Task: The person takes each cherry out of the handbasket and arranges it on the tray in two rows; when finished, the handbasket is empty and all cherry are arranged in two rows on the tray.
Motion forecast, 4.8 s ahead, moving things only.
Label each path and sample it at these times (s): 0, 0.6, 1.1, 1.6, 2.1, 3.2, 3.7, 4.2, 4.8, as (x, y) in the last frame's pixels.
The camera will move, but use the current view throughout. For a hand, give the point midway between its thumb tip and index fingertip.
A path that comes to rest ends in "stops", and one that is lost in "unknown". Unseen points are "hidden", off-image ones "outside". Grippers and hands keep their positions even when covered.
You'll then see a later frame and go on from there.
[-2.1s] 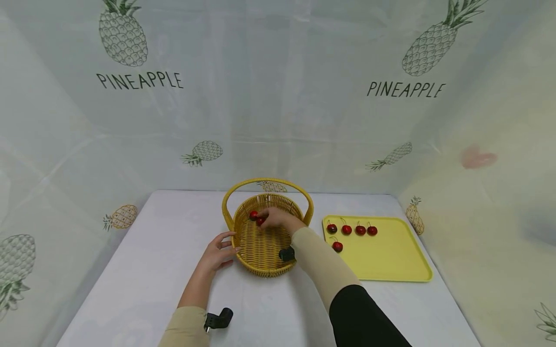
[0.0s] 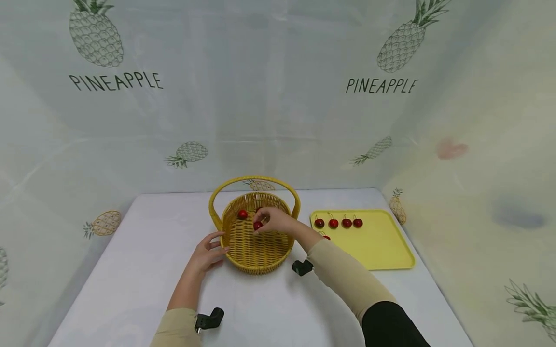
red cherry: (257, 226) (274, 232) (291, 235) (305, 233) (319, 231) (339, 237) stops
right hand: (254, 232) (269, 238) (286, 240) (302, 237) (319, 233) (341, 239) stops

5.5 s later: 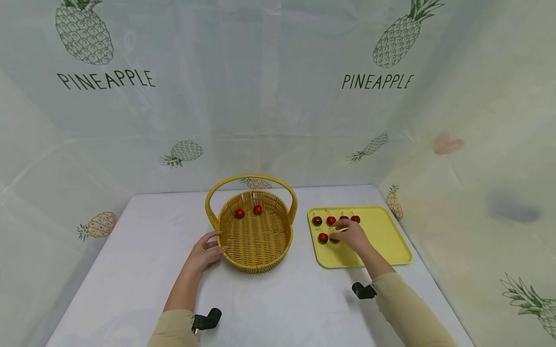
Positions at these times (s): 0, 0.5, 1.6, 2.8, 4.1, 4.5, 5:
red cherry: (240, 213) (240, 213) (240, 213) (239, 214) (239, 216) (240, 219) (244, 224)
right hand: (334, 234) (309, 231) (259, 227) (236, 221) (235, 221) (237, 223) (241, 229)

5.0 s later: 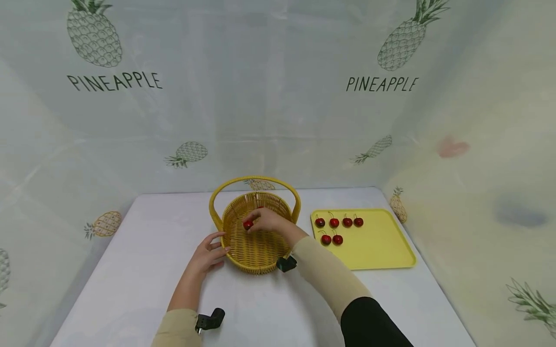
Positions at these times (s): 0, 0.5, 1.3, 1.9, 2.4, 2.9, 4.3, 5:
red cherry: (248, 225) (254, 229) (272, 239) (297, 237) (314, 237) (328, 236) (351, 236) (350, 237)
right hand: (245, 229) (251, 235) (270, 246) (296, 242) (313, 240) (329, 237) (354, 238) (352, 239)

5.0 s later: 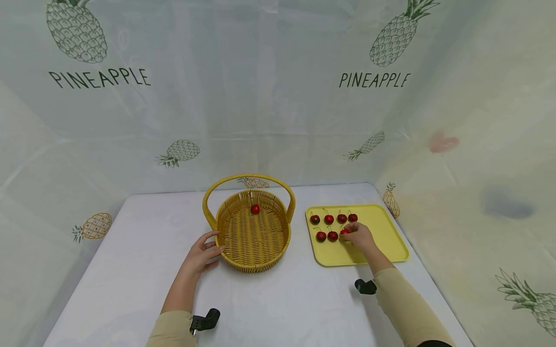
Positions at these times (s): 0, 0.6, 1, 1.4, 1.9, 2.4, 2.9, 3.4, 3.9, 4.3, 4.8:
right hand: (346, 236) (346, 236) (346, 236) (349, 233) (334, 230) (308, 233) (282, 233) (266, 232) (259, 225) (256, 218) (254, 213)

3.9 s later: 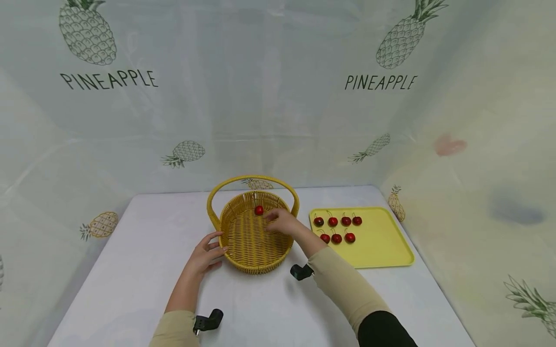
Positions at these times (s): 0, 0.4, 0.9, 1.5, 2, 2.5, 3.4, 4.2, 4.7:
red cherry: (259, 210) (259, 210) (258, 210) (257, 210) (256, 210) (256, 213) (256, 219) (271, 229) (287, 228)
right hand: (263, 226) (260, 219) (259, 214) (255, 214) (253, 214) (252, 217) (253, 223) (269, 232) (285, 232)

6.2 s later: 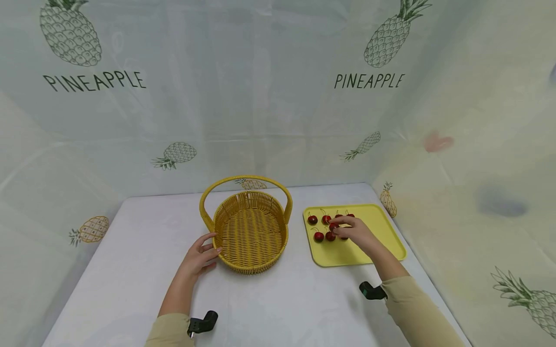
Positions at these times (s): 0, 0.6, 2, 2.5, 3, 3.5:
red cherry: (334, 227) (350, 228) (354, 232) stops
right hand: (335, 228) (351, 228) (358, 234) stops

